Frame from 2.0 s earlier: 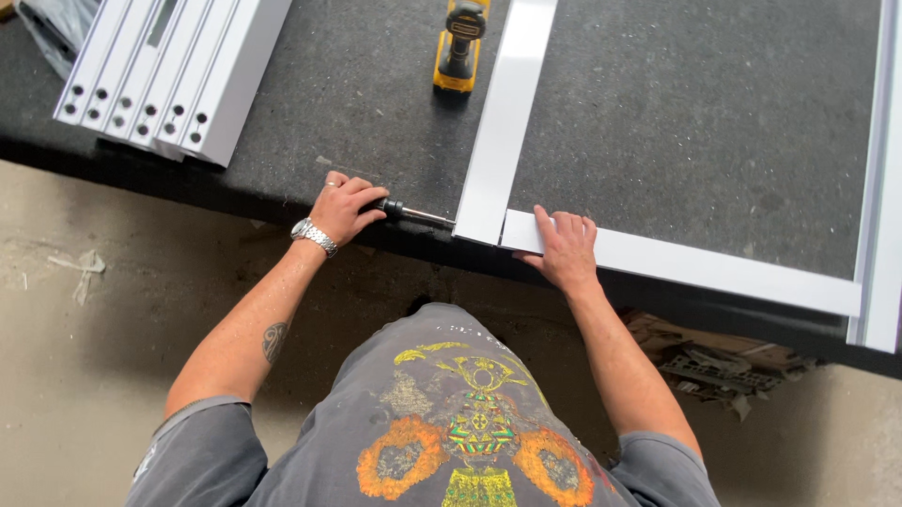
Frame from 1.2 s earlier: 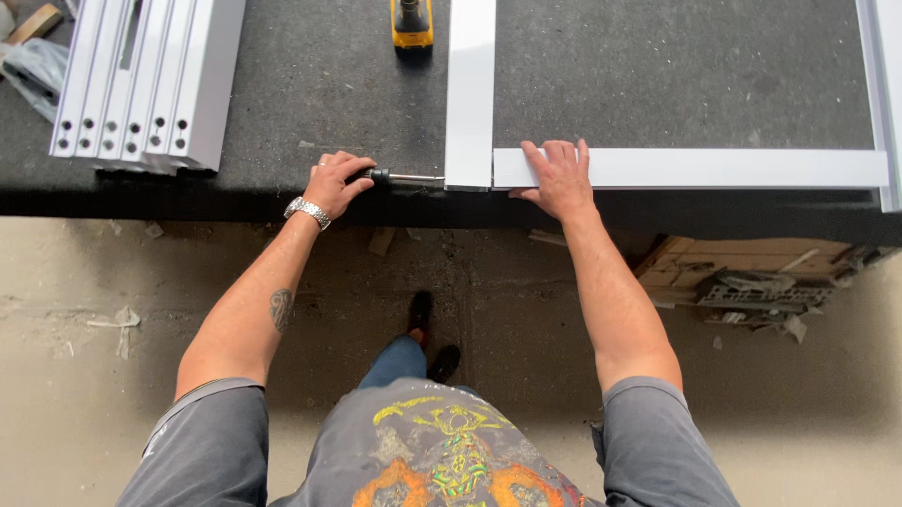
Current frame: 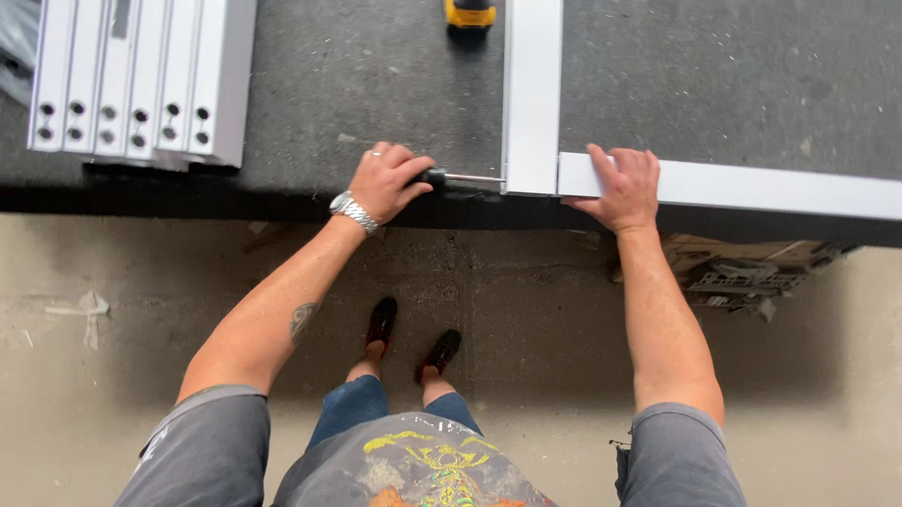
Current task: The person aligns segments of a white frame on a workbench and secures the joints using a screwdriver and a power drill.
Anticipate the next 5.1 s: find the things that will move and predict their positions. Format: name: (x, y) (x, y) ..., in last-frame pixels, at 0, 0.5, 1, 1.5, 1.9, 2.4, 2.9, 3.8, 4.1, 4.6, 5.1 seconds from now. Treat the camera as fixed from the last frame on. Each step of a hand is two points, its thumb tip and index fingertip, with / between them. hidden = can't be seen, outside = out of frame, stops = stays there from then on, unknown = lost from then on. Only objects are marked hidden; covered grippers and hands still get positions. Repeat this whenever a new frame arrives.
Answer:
black-handled screwdriver: (444, 177) (442, 174) (460, 184) (463, 180) (465, 180) (465, 180) (466, 180) (468, 168) (487, 172) (442, 164) (442, 164)
left hand: (431, 185)/(430, 163) (430, 188)/(430, 158) (415, 197)/(421, 171) (419, 191)/(415, 165) (425, 194)/(422, 166) (431, 188)/(419, 175) (445, 178)/(416, 177) (442, 186)/(422, 165) (462, 185)/(443, 164) (498, 192)/(515, 138) (499, 190)/(515, 137)

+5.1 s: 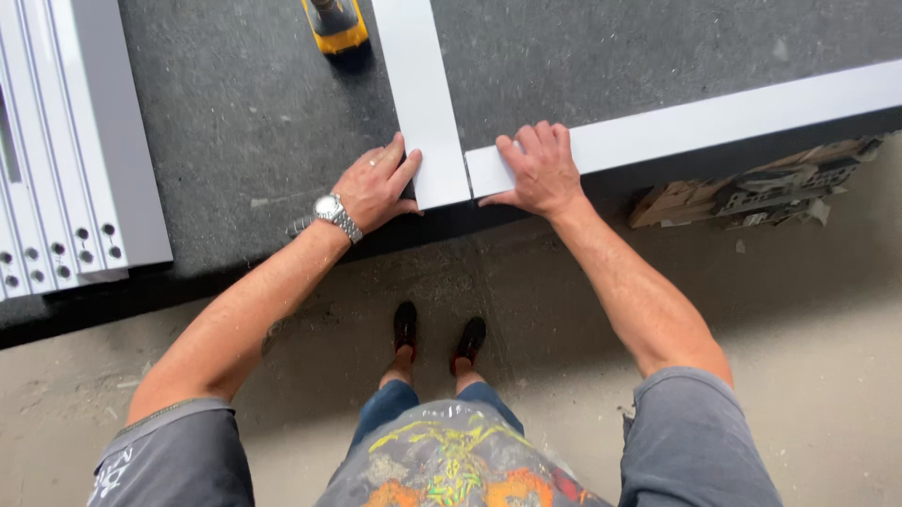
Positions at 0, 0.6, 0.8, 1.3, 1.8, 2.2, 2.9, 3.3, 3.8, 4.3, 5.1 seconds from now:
black-handled screwdriver: (300, 225) (300, 225) (300, 225) (300, 225) (300, 225) (300, 225) (300, 225) (300, 225) (300, 225) (369, 227) (310, 215)
short white frame rail: (691, 125) (692, 123) (691, 127) (703, 125) (705, 130) (703, 133) (706, 145) (713, 137) (721, 136) (706, 133) (729, 119)
long white frame profile: (424, 101) (423, 95) (422, 89) (422, 103) (420, 96) (417, 90) (432, 91) (444, 102) (450, 105) (432, 57) (429, 40)
left hand: (422, 210)/(419, 152) (422, 209)/(420, 150) (422, 202)/(421, 147) (410, 213)/(421, 159) (411, 209)/(418, 150) (424, 207)/(404, 187) (433, 199)/(412, 194) (431, 195)/(416, 193) (442, 196)/(427, 195) (356, 220)/(352, 217) (444, 136)/(419, 151)
right hand: (479, 202)/(505, 143) (479, 202)/(499, 141) (475, 199)/(496, 140) (475, 217)/(491, 153) (475, 207)/(490, 149) (501, 205)/(487, 133) (525, 200)/(531, 147) (530, 199)/(533, 142) (531, 197)/(546, 149) (529, 193)/(538, 142) (619, 171)/(629, 106)

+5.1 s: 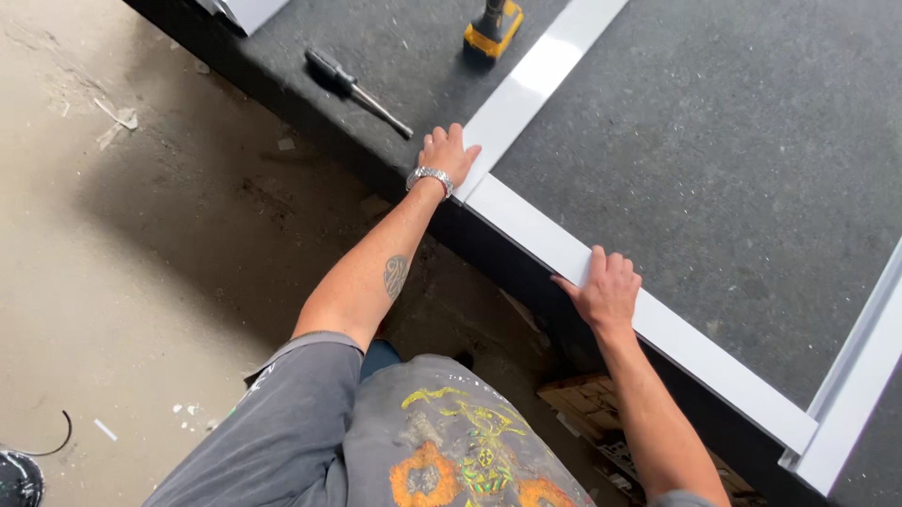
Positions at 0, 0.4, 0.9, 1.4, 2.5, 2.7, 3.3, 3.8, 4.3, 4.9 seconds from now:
short white frame rail: (645, 315) (672, 332) (657, 326) (647, 318) (630, 323) (627, 329) (619, 348) (610, 339) (611, 330) (609, 328)
long white frame profile: (528, 85) (544, 118) (529, 133) (524, 132) (584, 43) (598, 28) (567, 87) (561, 94) (561, 97) (558, 105)
left hand: (480, 146)/(457, 141) (512, 153)/(489, 147) (506, 159)/(487, 148) (500, 151)/(486, 142) (513, 158)/(520, 134) (519, 151)/(528, 126) (502, 152)/(519, 143) (500, 174)/(516, 150) (501, 174)/(516, 150) (501, 182)/(517, 161)
right hand: (555, 281)/(598, 247) (583, 292)/(628, 269) (517, 243)/(562, 231) (512, 233)/(557, 225) (507, 229)/(551, 225) (508, 228)/(551, 212) (511, 238)/(552, 224) (515, 236)/(554, 225) (519, 231)/(558, 220) (518, 226)/(559, 217)

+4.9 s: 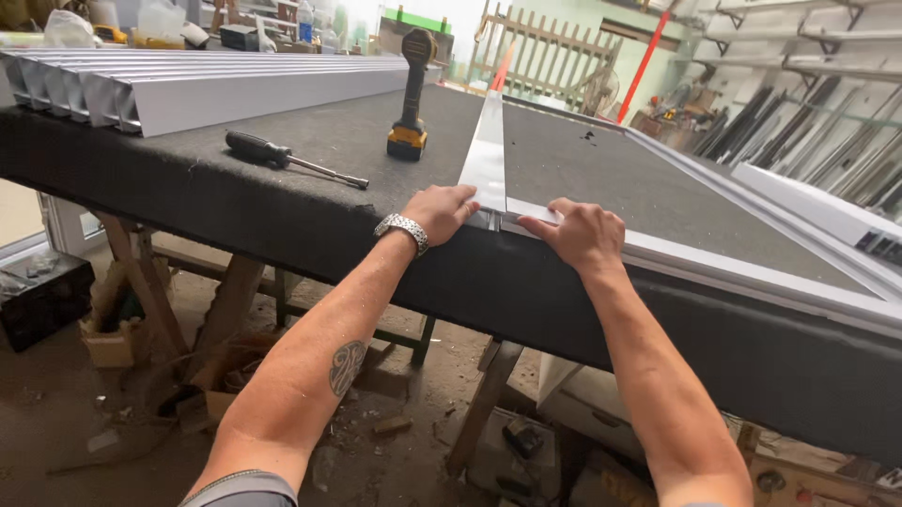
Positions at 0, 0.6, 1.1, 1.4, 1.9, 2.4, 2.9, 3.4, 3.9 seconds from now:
short white frame rail: (696, 265) (687, 251) (684, 250) (678, 250) (694, 255) (684, 251) (669, 245) (662, 248) (661, 246)
long white frame profile: (488, 144) (490, 143) (487, 144) (483, 147) (492, 147) (493, 158) (486, 157) (484, 168) (485, 168)
right hand: (521, 216)/(550, 211) (522, 219)/(548, 207) (523, 217)/(551, 205) (523, 217)/(549, 207) (523, 224)/(544, 202) (516, 219)/(545, 206) (509, 215)/(548, 212) stops

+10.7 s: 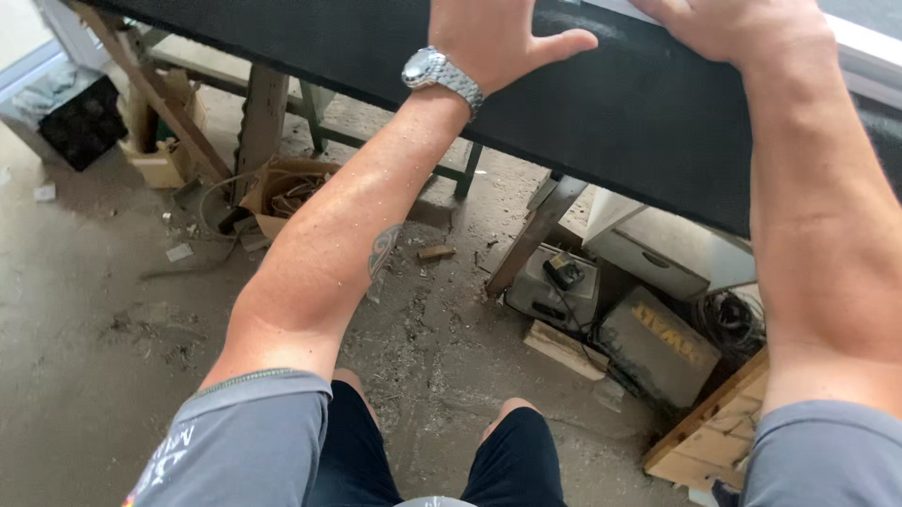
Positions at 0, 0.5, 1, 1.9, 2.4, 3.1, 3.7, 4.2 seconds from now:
short white frame rail: hidden hidden (868, 11) outside outside outside outside outside

